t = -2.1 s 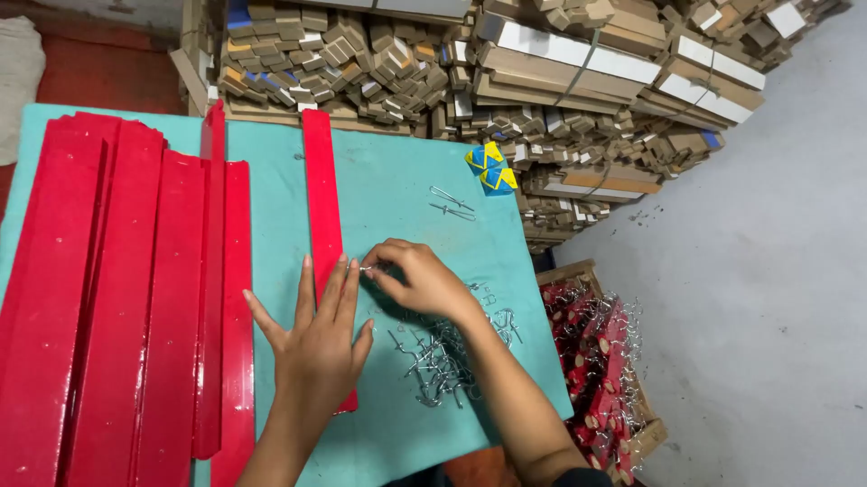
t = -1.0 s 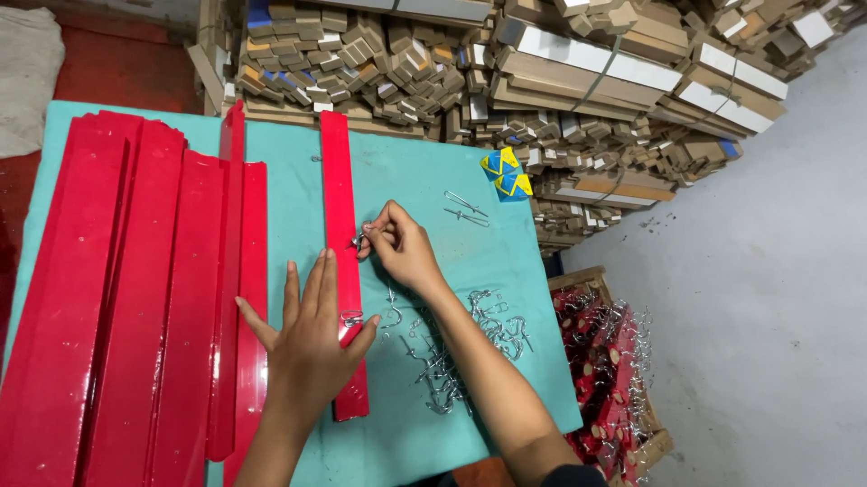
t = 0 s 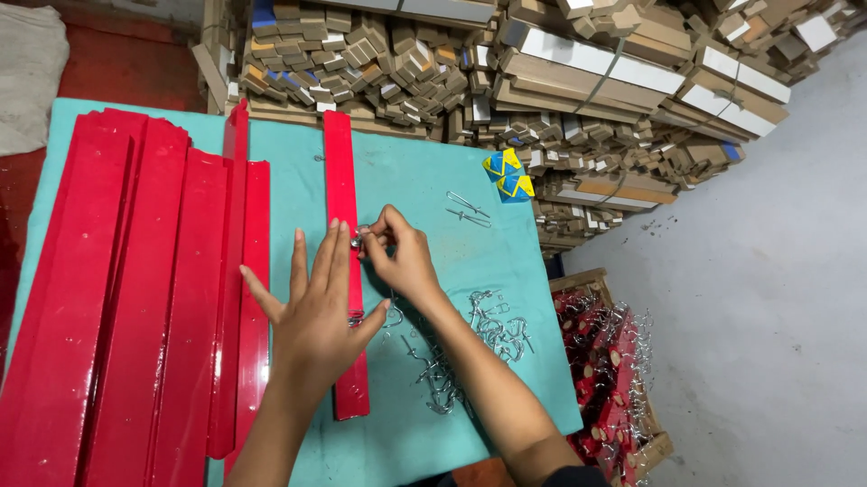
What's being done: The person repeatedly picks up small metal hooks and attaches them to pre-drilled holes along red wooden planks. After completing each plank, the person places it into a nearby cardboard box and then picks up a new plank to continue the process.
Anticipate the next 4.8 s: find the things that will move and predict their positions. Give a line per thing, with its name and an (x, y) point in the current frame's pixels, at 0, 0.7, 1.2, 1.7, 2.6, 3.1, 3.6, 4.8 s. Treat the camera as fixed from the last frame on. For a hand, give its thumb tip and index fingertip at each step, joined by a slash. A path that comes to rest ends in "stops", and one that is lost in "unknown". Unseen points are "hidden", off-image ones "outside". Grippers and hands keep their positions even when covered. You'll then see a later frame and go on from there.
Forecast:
silver metal hook: (360, 241) hidden hidden (355, 307) stops
silver metal hook: hidden hidden (400, 304) (400, 275) (360, 177) (363, 176) (363, 176) (347, 176)
left hand: (388, 302)/(345, 227) (380, 320)/(356, 232) (376, 325)/(353, 232) (381, 319)/(344, 227) (365, 244)/(339, 188) (367, 243)/(341, 188) (365, 240)/(340, 189) (367, 279)/(342, 207)
right hand: (365, 232)/(378, 240) (357, 240)/(368, 249) (400, 309)/(381, 300) (402, 295)/(406, 279) (366, 168)/(358, 166) (364, 169)/(359, 170) (365, 167)/(358, 169) (346, 183)/(349, 174)

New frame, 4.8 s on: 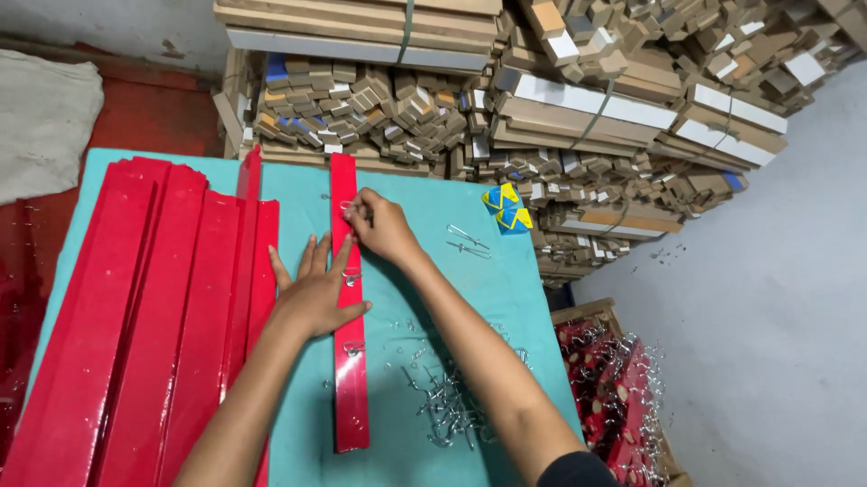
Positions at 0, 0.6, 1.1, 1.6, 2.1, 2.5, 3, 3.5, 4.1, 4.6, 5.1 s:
red wooden plank with hooks: (348, 292) (360, 352) (366, 377) (354, 346) (347, 307) (344, 306) (343, 311) (343, 318) (345, 315) (347, 315) (352, 318)
silver metal hook: (351, 210) (354, 248) stops
silver metal hook: hidden hidden (397, 348) (392, 219) (365, 203) (364, 201) (363, 199) (362, 197) (365, 200) (365, 200) (348, 200)
left hand: (368, 308)/(345, 238) (371, 354)/(346, 286) (376, 338)/(382, 334) (357, 262)/(349, 216) (365, 262)/(346, 219) (367, 262)/(347, 219) (366, 262)/(347, 219) (368, 264)/(344, 219) (368, 263)/(345, 218) (367, 263)/(347, 217) (373, 277)/(331, 212)
right hand: (349, 216)/(352, 208) (413, 390)/(419, 384) (396, 349)/(393, 318) (380, 220)/(379, 214) (365, 204)/(365, 202) (367, 205)/(364, 202) (366, 205)/(362, 204) (363, 200)/(364, 202) (367, 201)/(367, 203) (364, 200)/(365, 203) (349, 213)/(351, 208)

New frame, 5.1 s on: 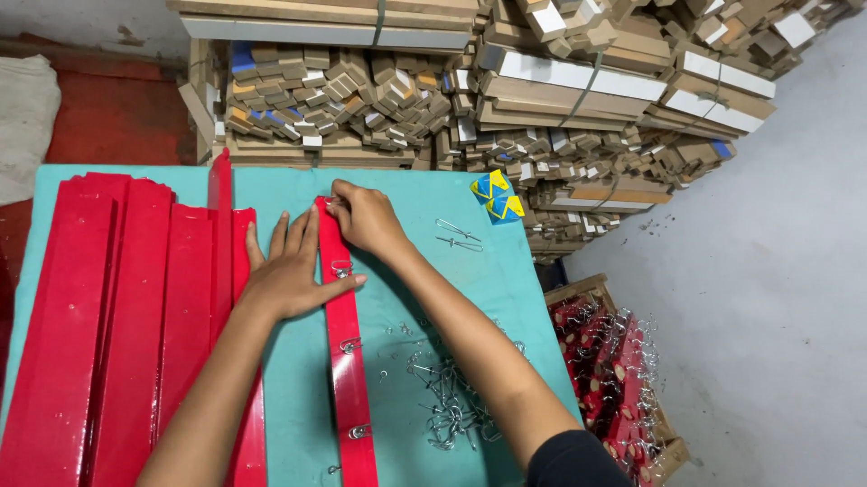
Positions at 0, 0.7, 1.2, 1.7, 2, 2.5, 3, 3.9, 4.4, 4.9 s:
red wooden plank with hooks: (344, 344) (367, 349) (367, 349) (367, 349) (351, 353) (343, 355) (340, 344) (339, 345) (344, 344) (348, 323)
silver metal hook: hidden hidden (479, 323) (404, 389) (381, 448) (391, 456) (391, 431) (392, 424) (370, 442) (364, 447)
left hand: (365, 279)/(315, 212) (352, 316)/(327, 220) (317, 296)/(300, 238) outside/(349, 444) (380, 475)/(353, 447) (372, 471)/(380, 464) (350, 475)/(363, 443) (345, 480)/(361, 449) (357, 480)/(348, 434) (373, 469)/(326, 390)
right hand: (334, 211)/(335, 205) (450, 298)/(446, 287) (484, 327)/(477, 321) (403, 407)/(407, 402) (390, 451)/(409, 468) (383, 472)/(382, 460) (384, 441)/(382, 439) (380, 435)/(385, 437) (368, 442)/(377, 448) (363, 448)/(377, 452)

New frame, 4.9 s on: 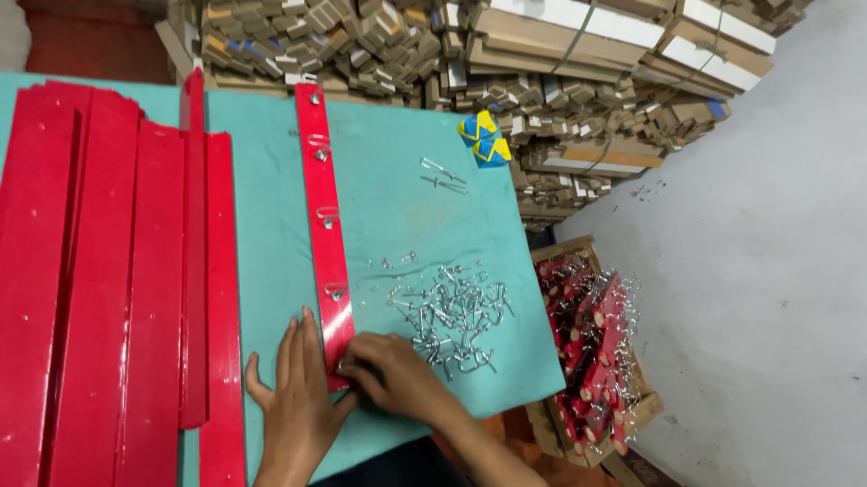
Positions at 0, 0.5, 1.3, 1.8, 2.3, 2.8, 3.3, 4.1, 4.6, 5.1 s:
red wooden plank with hooks: (327, 237) (326, 245) (326, 250) (560, 327) (683, 439) (645, 411) (648, 403) hidden hidden hidden
silver metal hook: (328, 219) (328, 219) (343, 234) (613, 335) (733, 433) hidden hidden hidden hidden hidden
silver metal hook: (320, 150) (320, 150) (362, 156) (665, 283) (753, 416) hidden hidden hidden hidden hidden
silver metal hook: (313, 93) (313, 93) (377, 98) (704, 247) (765, 400) hidden hidden hidden hidden hidden
silver metal hook: (344, 367) (343, 373) (293, 419) (491, 461) (657, 486) hidden hidden hidden hidden hidden
left hand: (355, 397)/(308, 316) (363, 384)/(299, 321) (306, 419)/(253, 348) (511, 475)/(506, 382) outside/(689, 458) (639, 448)/(640, 428) (632, 446)/(639, 417) (475, 385)/(474, 359) (232, 372)/(188, 334) (223, 365)/(196, 333)
right hand: (343, 368)/(357, 372) (345, 378)/(343, 377) (317, 301)/(325, 286) (547, 378)/(549, 354) (687, 442)/(669, 442) (667, 403)/(643, 420) (671, 405)/(651, 401) (535, 358)/(521, 360) (299, 380)/(287, 383) (244, 341)/(235, 330)

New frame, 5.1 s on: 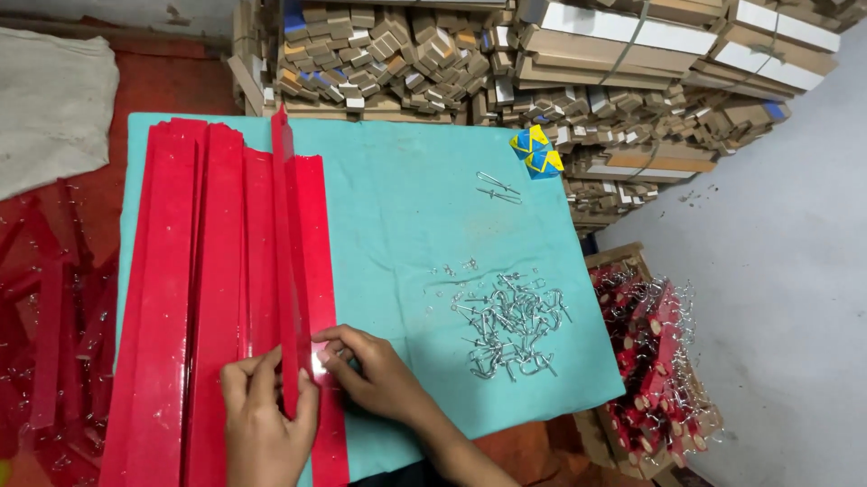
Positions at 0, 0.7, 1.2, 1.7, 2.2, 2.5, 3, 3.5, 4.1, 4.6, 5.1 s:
red wooden plank: (290, 268) (407, 270) (428, 267) stops
tiny metal screw eye: hidden hidden hidden (442, 269) (417, 180) (411, 175) (408, 177) stops
left hand: (303, 376)/(280, 346) (381, 391)/(372, 346) (429, 380)/(407, 331) (436, 362)/(424, 309) (436, 366)/(423, 308) stops
right hand: (323, 353)/(313, 344) (397, 334)/(419, 341) (454, 275)/(449, 262) (448, 268)/(444, 270) (422, 176)/(422, 174) (412, 171)/(414, 174) (411, 177)/(419, 184) (403, 177)/(419, 183) (400, 171)/(419, 178) (400, 175)/(412, 178) (408, 178)/(403, 173)

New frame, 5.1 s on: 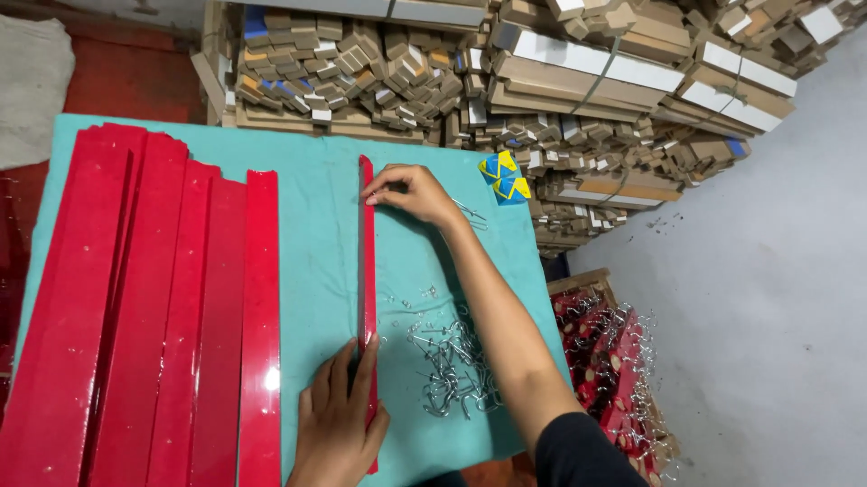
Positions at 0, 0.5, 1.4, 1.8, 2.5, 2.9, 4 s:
tiny metal screw eye: hidden hidden hidden hidden hidden (390, 301) (369, 400)
left hand: (380, 404)/(373, 340) (379, 403)/(373, 339) (378, 403)/(372, 339) (377, 403)/(370, 340) (386, 409)/(364, 348) (388, 447)/(355, 369) (386, 448)/(366, 376)
right hand: (368, 200)/(363, 194) (373, 201)/(361, 190) (363, 193)/(379, 200) (371, 197)/(366, 191) (382, 253)/(386, 250) (393, 303)/(391, 301) (374, 401)/(374, 397)

